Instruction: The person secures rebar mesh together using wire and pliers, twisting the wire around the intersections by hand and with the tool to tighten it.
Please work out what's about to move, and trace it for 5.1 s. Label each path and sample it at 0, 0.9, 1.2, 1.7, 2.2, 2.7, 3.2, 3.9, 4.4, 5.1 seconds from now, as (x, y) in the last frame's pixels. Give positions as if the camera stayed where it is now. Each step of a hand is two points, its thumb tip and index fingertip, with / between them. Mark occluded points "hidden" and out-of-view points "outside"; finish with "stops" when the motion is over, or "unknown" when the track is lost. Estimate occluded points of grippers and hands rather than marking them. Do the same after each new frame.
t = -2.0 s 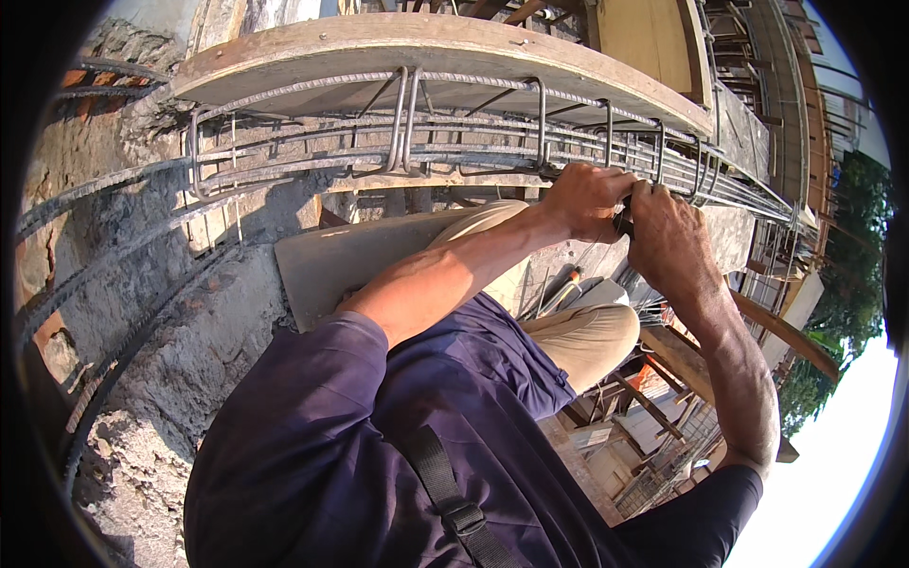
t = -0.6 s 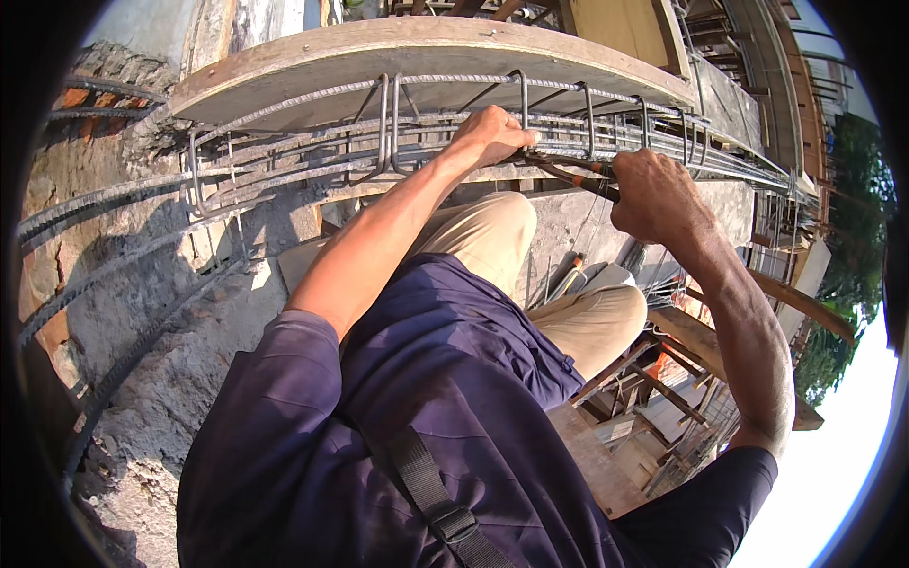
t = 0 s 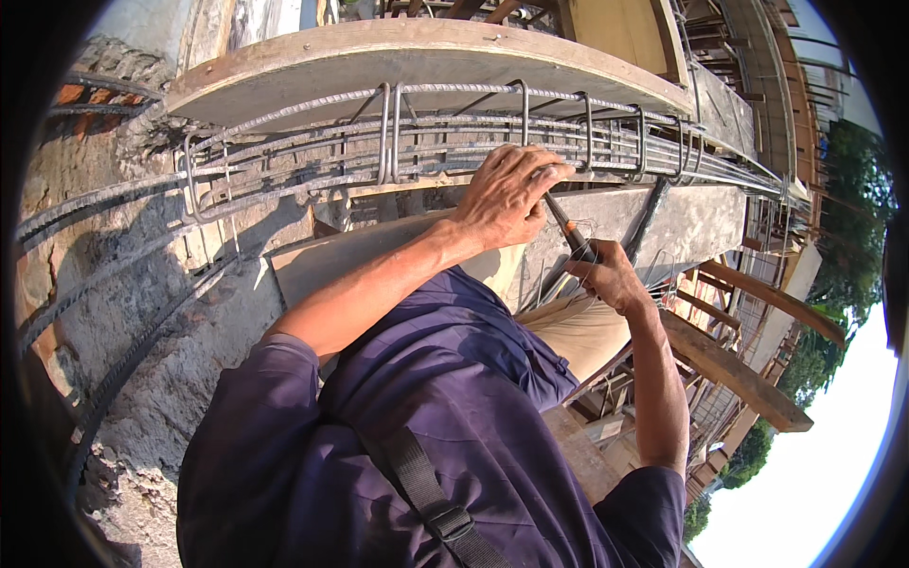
black-handled pincer pliers: (571, 233) (620, 181) (600, 210) (560, 218) (554, 219) (553, 224) (578, 258) (634, 328) hidden hidden
thin tie wire: (543, 155) (568, 150) (551, 154) (525, 159) (521, 160) (524, 172) (557, 246) (480, 131) (514, 258) (550, 261)
left hand: (542, 201)/(570, 174) (617, 177)/(616, 161) (588, 206)/(605, 166) (530, 148)/(509, 163) (533, 149)/(506, 162) (536, 189)/(545, 188) (569, 204)/(591, 222) (530, 74)/(547, 84) (525, 264)/(519, 263) (571, 268)/(567, 259)
right hand: (577, 266)/(583, 267) (640, 173)/(635, 148) (624, 223)/(631, 203) (578, 258)/(588, 252) (570, 259)/(581, 256) (562, 261)/(571, 260) (566, 293)/(558, 308) (621, 358)/(611, 329) (535, 288)/(534, 283) (582, 250)/(579, 239)

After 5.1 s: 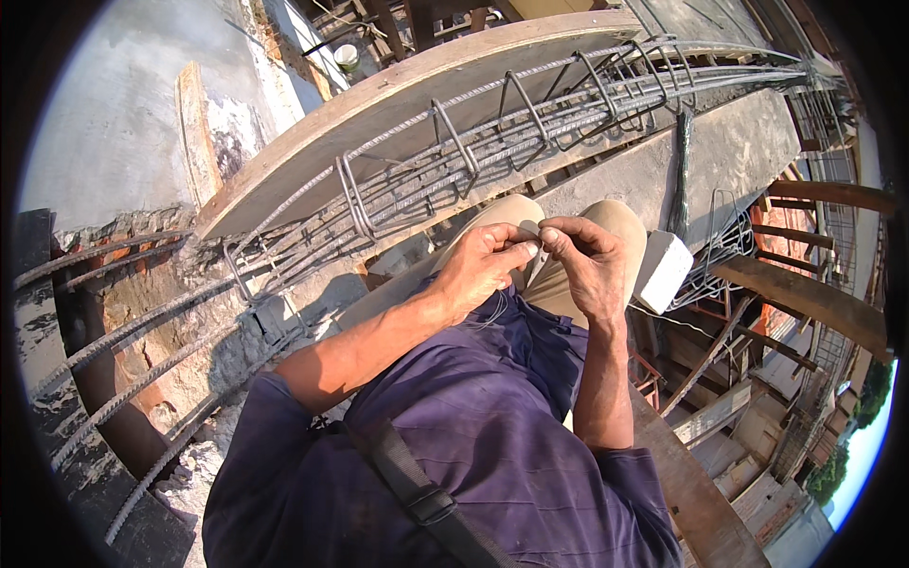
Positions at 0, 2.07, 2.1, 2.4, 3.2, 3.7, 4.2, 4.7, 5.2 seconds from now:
thin tie wire: (520, 256) (411, 259) (410, 259) (417, 262) (488, 183) (455, 165) (423, 145) (400, 152) (442, 117)
left hand: (540, 255)/(544, 247) (441, 106)/(435, 117) (441, 106)/(435, 117) (447, 104)/(442, 112) (480, 186)/(484, 183) (422, 206)/(443, 212) (421, 167)/(427, 171) (427, 157)/(435, 162) (441, 119)/(452, 125)
right hand: (548, 233)/(547, 222) (465, 204)/(475, 203) (465, 203)/(476, 201) (466, 200)/(478, 201) (500, 172)/(502, 177) (495, 88)/(493, 101) (441, 108)/(448, 108) (410, 114)/(422, 109) (445, 90)/(447, 91)

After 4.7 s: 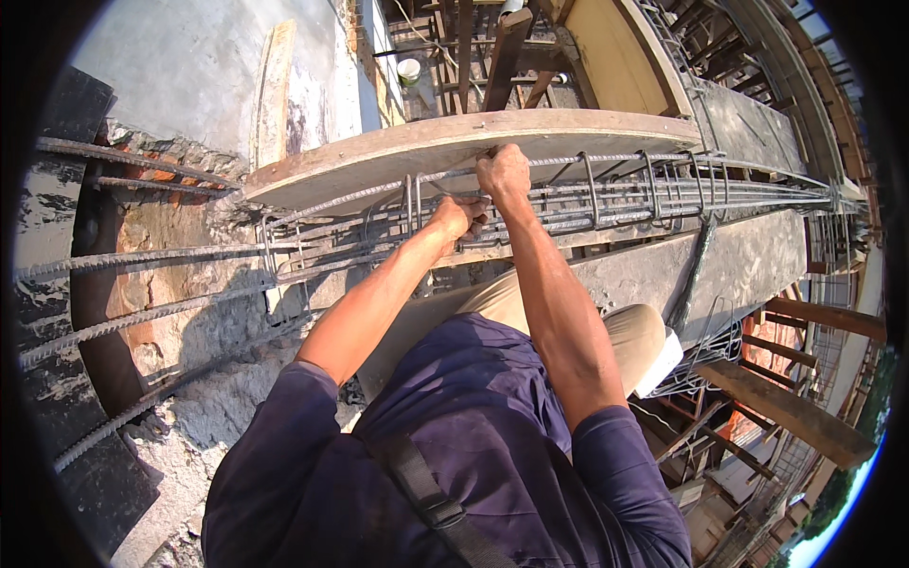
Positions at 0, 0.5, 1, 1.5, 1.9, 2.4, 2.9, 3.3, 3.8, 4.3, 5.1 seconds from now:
thin tie wire: (462, 189) (510, 170) (516, 171) (520, 177) (521, 183) (522, 181) (520, 178) (527, 166) (522, 162) (516, 151) (532, 118)
left hand: (485, 201)/(489, 208) (506, 171)/(513, 179) (508, 175)/(517, 182) (508, 163)/(515, 176) (525, 163)/(520, 178) (521, 162)/(517, 180) (519, 161)/(521, 176) (515, 159)/(517, 178) (515, 158)/(517, 173) (516, 158)/(516, 179) (532, 109)/(532, 101)
right hand: (484, 157)/(493, 156) (524, 148)/(523, 149) (542, 162)/(537, 161) (548, 173)/(543, 173) (545, 176)/(541, 178) (544, 178)/(539, 181) (541, 174)/(536, 179) (524, 162)/(526, 168) (533, 165)/(529, 155) (519, 145)/(532, 139) (504, 143)/(523, 141)

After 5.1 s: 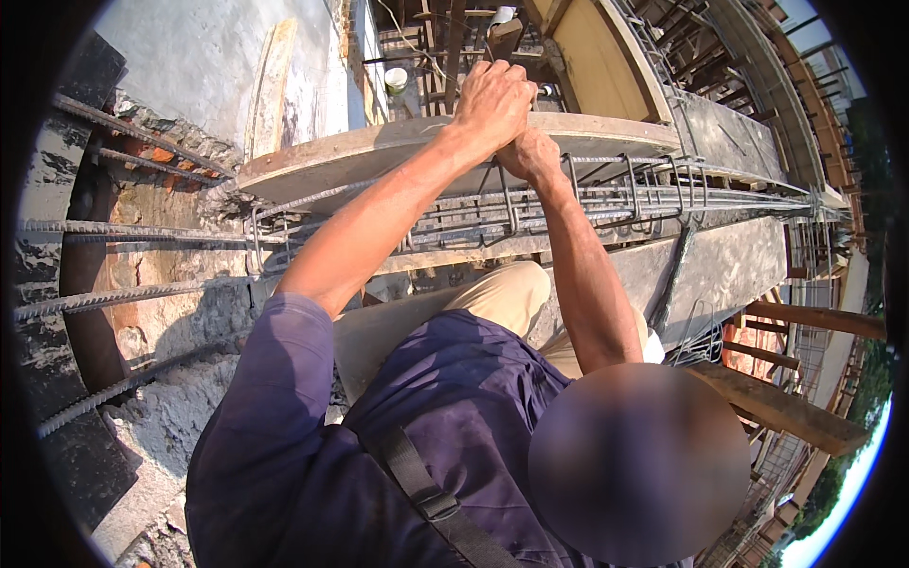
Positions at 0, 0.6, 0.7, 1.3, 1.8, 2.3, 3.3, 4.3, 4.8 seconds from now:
black-handled pincer pliers: hidden hidden hidden hidden hidden hidden (651, 355) (596, 288) (579, 280)
thin tie wire: (523, 121) (503, 153) (499, 148) (506, 143) (510, 151) (501, 152) (499, 136) stops
left hand: (523, 111)/(523, 105) (499, 162)/(501, 143) (493, 161)/(496, 146) (496, 149)/(489, 148) (501, 169)/(494, 149) (499, 149)/(489, 146) (631, 332)/(660, 316) (594, 269)/(595, 260) (561, 284)/(585, 248)
right hand: (493, 145)/(511, 144) (502, 131)/(503, 148) (501, 129)/(502, 147) (509, 155)/(514, 163) (676, 233)/(668, 227) (561, 361)/(572, 362) (640, 386)/(660, 378) (609, 314)/(621, 254) (598, 295)/(597, 239)

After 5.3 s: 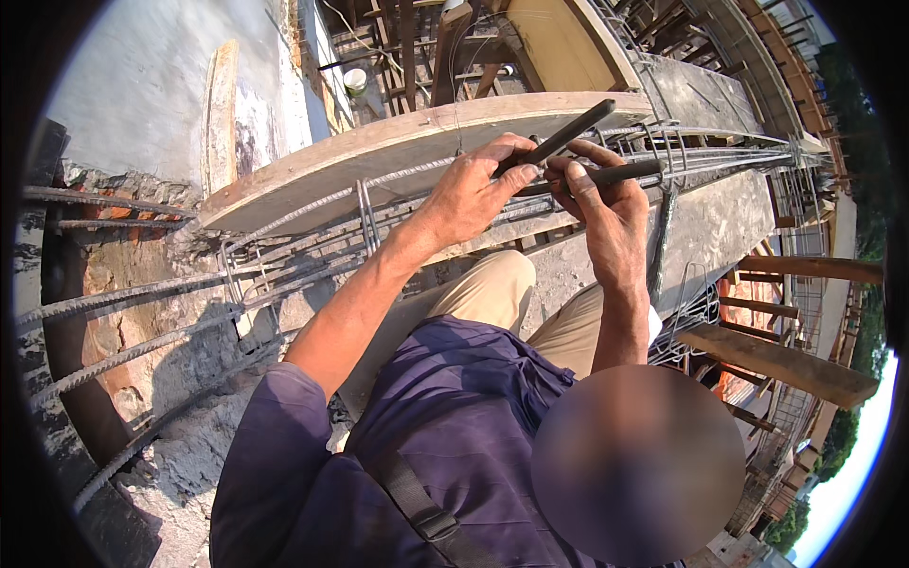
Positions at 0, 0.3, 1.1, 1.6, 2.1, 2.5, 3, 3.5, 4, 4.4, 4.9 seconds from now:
black-handled pincer pliers: (547, 163) (493, 118) (469, 127) (473, 114) (469, 111) (466, 97) (478, 103) (518, 97) (476, 117) (492, 124) (491, 112)
thin tie wire: (457, 121) (457, 121) (457, 121) (467, 56) (466, 34) (500, 37) (519, 91) (532, 249) (540, 212) (545, 185) (571, 125)
left hand: (531, 172)/(528, 157) (480, 109)/(476, 103) (459, 137)/(459, 123) (490, 112)/(482, 77) (530, 75)/(524, 76) (532, 79)/(509, 66) (561, 69)/(547, 86) (570, 120)/(551, 76) (512, 69)/(517, 18) (445, 179)/(446, 162) (450, 175)/(453, 163)
right hand: (575, 164)/(571, 147) (553, 101)/(545, 98) (495, 102)/(495, 99) (487, 99)/(489, 95) (475, 114)/(477, 97) (446, 90)/(459, 63) (454, 105)/(464, 87) (463, 119)/(493, 93) (470, 73)/(466, 74) (496, 74)/(495, 88) (500, 64)/(493, 76)

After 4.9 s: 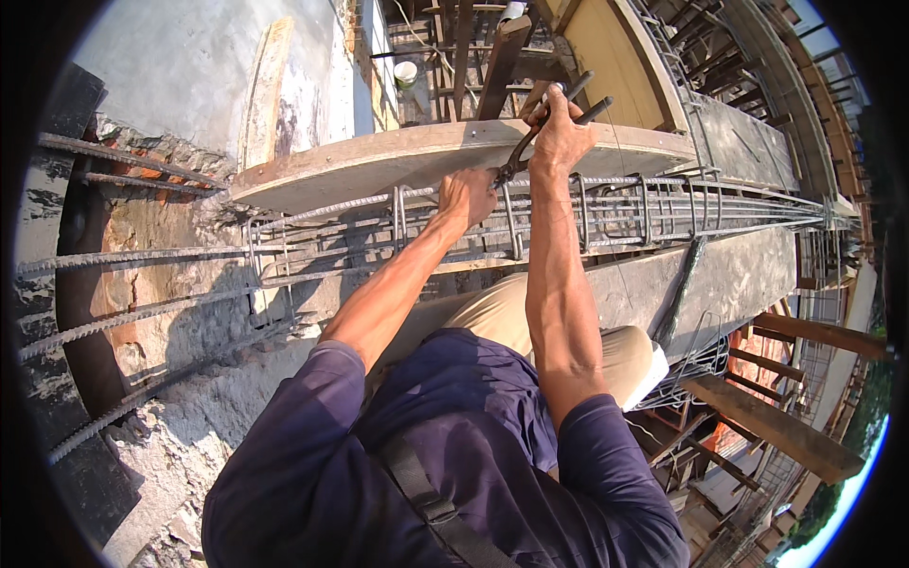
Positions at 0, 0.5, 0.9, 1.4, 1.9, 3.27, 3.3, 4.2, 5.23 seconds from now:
black-handled pincer pliers: (540, 136) (540, 139) (528, 135) (514, 141) (501, 146) (552, 150) (553, 151) (528, 124) (530, 125)
thin tie wire: (616, 163) (579, 209) (592, 157) (617, 171) (591, 111) hidden hidden hidden hidden
left hand: (490, 190)/(494, 178) (481, 187)/(486, 172) (590, 75)/(569, 29) (582, 114)/(620, 105) (584, 44)/(564, 45) (495, 191)/(497, 180) (495, 192)/(497, 181) (498, 193)/(496, 179) (611, 58)/(591, 68)
right hand: (556, 89)/(547, 100) (552, 85)/(541, 104) (506, 88)/(525, 78) (517, 100)/(538, 88) (490, 79)/(509, 80) (574, 102)/(571, 107) (575, 101)/(571, 105) (529, 83)/(530, 89) (510, 88)/(526, 86)

